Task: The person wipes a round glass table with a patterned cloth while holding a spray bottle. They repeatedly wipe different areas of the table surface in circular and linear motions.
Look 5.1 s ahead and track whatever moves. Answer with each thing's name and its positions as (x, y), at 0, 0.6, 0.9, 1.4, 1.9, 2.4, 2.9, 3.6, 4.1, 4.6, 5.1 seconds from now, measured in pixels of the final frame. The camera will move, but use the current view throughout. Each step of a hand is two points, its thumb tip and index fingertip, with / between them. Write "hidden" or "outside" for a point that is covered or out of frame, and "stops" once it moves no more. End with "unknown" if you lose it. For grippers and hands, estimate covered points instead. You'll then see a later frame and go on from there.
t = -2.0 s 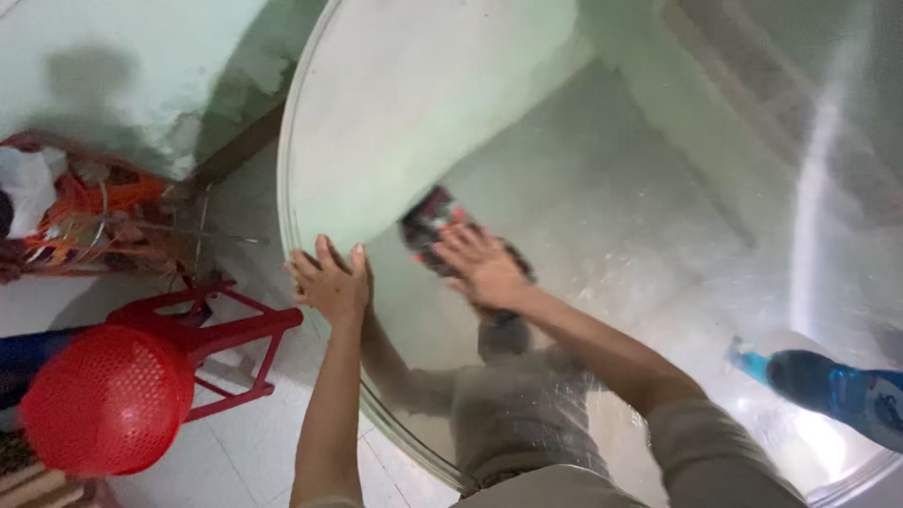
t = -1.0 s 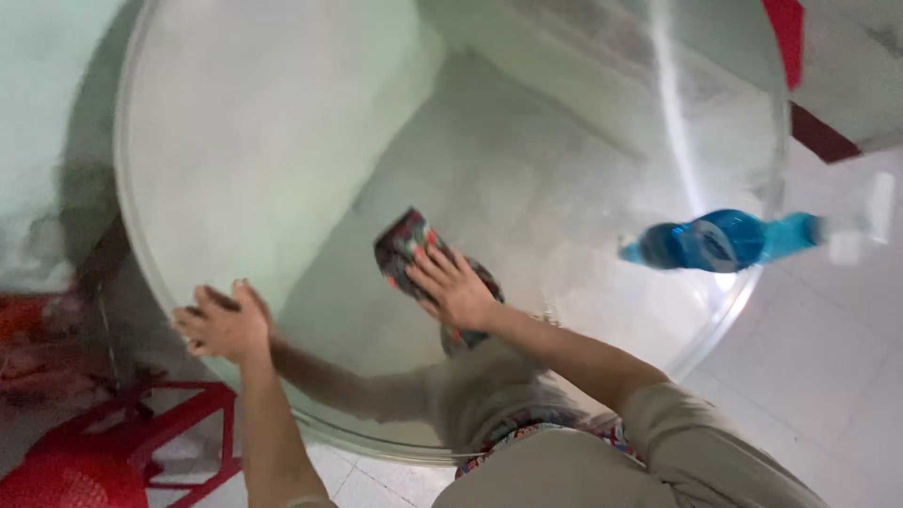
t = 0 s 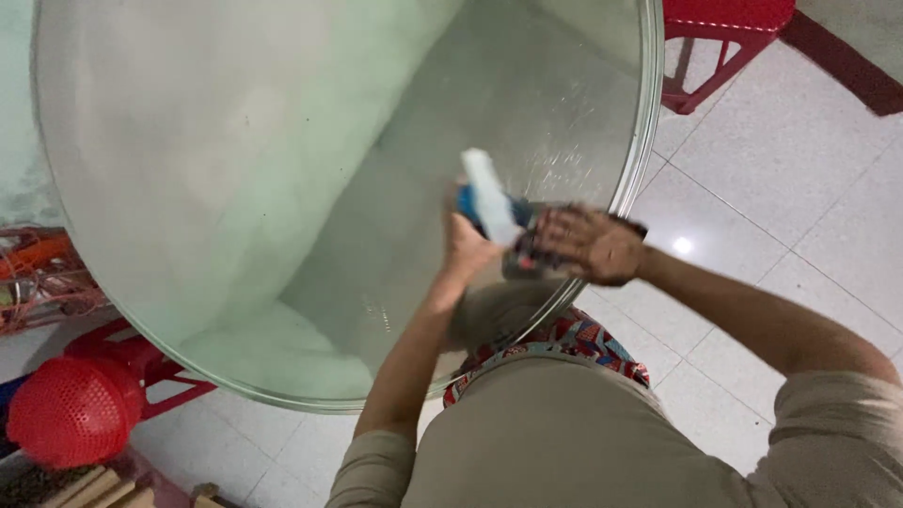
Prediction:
dark patterned cloth: (564, 243) (478, 171) (505, 244) (564, 41) (464, 166) (439, 26) (441, 136) (301, 123) (483, 37) (337, 44) (507, 26)
blue spray bottle: (484, 205) (308, 211) stops
left hand: (518, 227)/(459, 184) (370, 218)/(298, 222) (393, 234)/(324, 236) (349, 233)/(319, 226) (353, 235)/(320, 228) (339, 231)/(303, 226) (348, 231)/(322, 228) (352, 232)/(320, 225) (354, 231)/(315, 228) (354, 240)/(305, 230) (344, 234)/(306, 231)
right hand: (549, 271)/(526, 243) (466, 204)/(468, 166) (513, 272)/(487, 251) (528, 54)/(555, 15) (474, 201)/(447, 182) (412, 53)/(429, 6) (451, 158)/(420, 141) (305, 158)/(284, 128) (462, 67)/(459, 23) (338, 74)/(319, 39) (482, 55)/(494, 4)

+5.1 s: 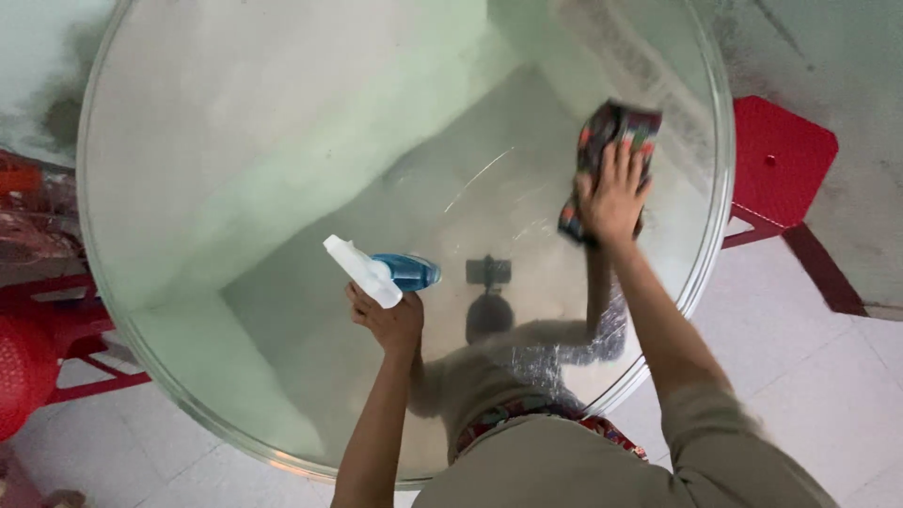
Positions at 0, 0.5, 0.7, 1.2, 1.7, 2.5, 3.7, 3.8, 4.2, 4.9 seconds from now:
dark patterned cloth: (610, 167) (475, 186) (489, 143) (527, 221) (559, 140) (503, 217) (536, 186) (574, 148) (707, 181) (642, 219)
left hand: (394, 293)/(360, 280) (369, 304)/(387, 304) (394, 294)/(390, 296) (393, 291)/(359, 278) (392, 290)/(362, 276) (395, 289)/(379, 285) (400, 294)/(393, 290) (400, 294)/(394, 291) (395, 288)/(393, 289) (399, 290)/(383, 287)
right hand: (577, 179)/(605, 146) (455, 214)/(454, 172) (468, 167)/(471, 130) (505, 237)/(516, 201) (543, 161)/(546, 126) (490, 246)/(485, 208) (528, 215)/(520, 179) (563, 172)/(563, 134) (686, 188)/(709, 158) (653, 212)/(646, 181)

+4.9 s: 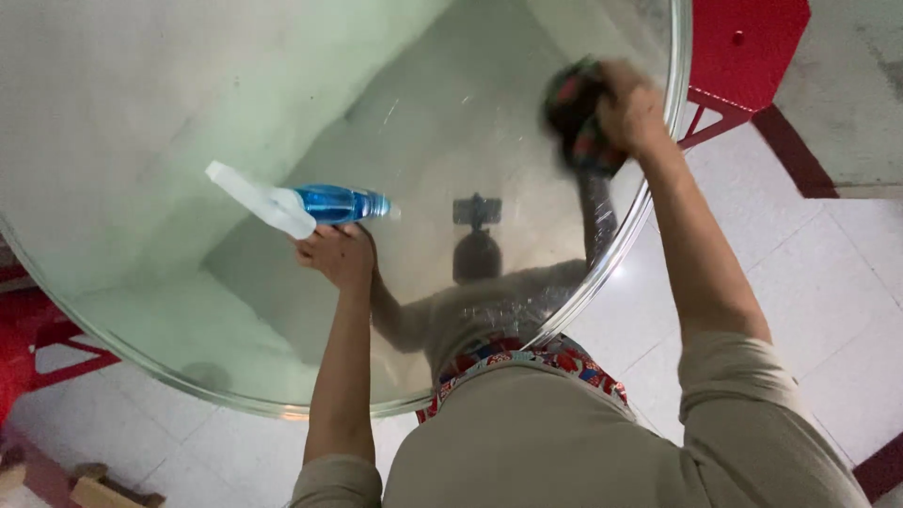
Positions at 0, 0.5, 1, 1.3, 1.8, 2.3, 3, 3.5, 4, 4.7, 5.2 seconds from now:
dark patterned cloth: (587, 116) (487, 245) (637, 188) (531, 287) (356, 322) (430, 335) (245, 215) (305, 340) (161, 265) (230, 346) (221, 250)
left hand: (340, 229)/(322, 228) (340, 228)/(308, 219) (342, 228)/(310, 211) (340, 228)/(311, 212) (287, 272)/(278, 255) (439, 364)/(438, 337) (292, 218)/(242, 205) (331, 363)/(301, 328) (199, 250)/(152, 257) (271, 354)/(227, 330) (265, 252)/(218, 242)
right hand: (597, 106)/(588, 70) (480, 248)/(476, 225) (625, 182)/(619, 162) (525, 295)/(521, 272) (419, 301)/(415, 298) (527, 244)/(533, 235) stops

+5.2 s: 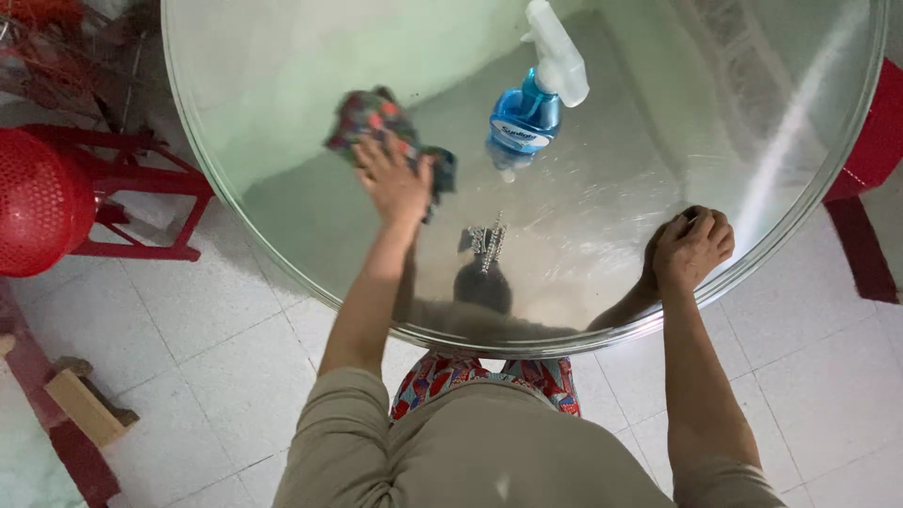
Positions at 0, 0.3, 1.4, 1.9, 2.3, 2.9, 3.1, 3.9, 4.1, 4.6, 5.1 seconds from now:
dark patterned cloth: (388, 144) (482, 215) (486, 276) (288, 213) (363, 45) (346, 70) outside outside outside (360, 66) (390, 30)
left hand: (428, 158)/(386, 136) (515, 245)/(493, 201) (505, 303)/(487, 261) (333, 219)/(288, 199) (402, 73)/(367, 31) (367, 107)/(360, 59) (411, 17)/outside (483, 43)/outside outside (390, 109)/(367, 54) (414, 89)/(405, 15)
right hand: (681, 218)/(697, 213) (682, 219)/(696, 213) (684, 216)/(692, 212) (631, 230)/(642, 228) (624, 230)/(636, 218) (625, 221)/(635, 209) stops

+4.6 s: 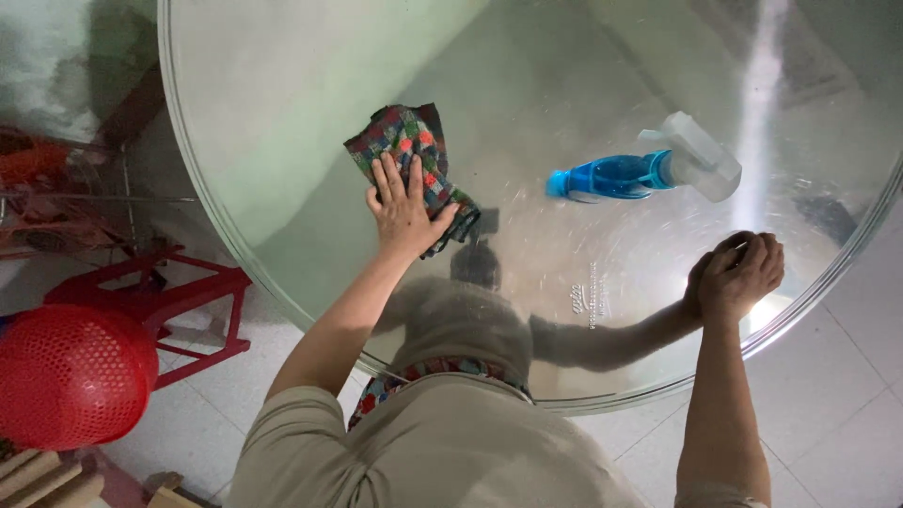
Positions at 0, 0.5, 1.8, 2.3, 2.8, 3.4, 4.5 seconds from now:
dark patterned cloth: (412, 169) (435, 125) (464, 163) (428, 203) (482, 125) (496, 93) (495, 102)
left hand: (455, 203)/(415, 155) (474, 176)/(444, 103) (494, 215)/(472, 176) (411, 162)/(421, 156) (384, 149)/(367, 125) stops
right hand: (734, 253)/(743, 238) (736, 253)/(745, 237) (731, 251)/(743, 238) (410, 192)/(416, 160) (481, 99)/(480, 79) (508, 69)/(494, 57) (499, 72)/(485, 67)

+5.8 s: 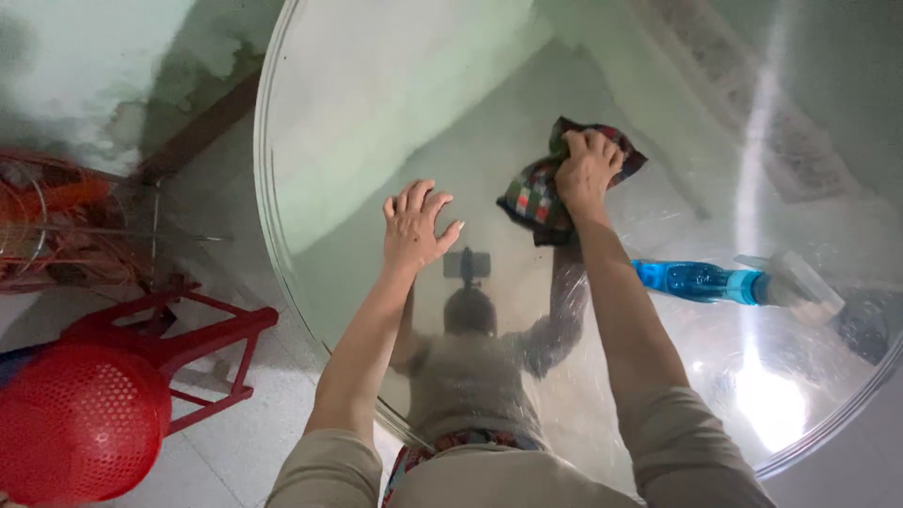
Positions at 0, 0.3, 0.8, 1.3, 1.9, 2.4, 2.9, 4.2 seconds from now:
dark patterned cloth: (567, 179) (557, 198) (560, 195) (561, 175) (559, 235) (566, 198) (560, 185) (539, 300)
right hand: (574, 152)/(563, 147) (560, 174)/(554, 165) (562, 170)/(556, 156) (567, 159)/(562, 141) (552, 219)/(550, 203) (568, 173)/(558, 159) (563, 162)/(556, 150) (535, 284)/(530, 271)

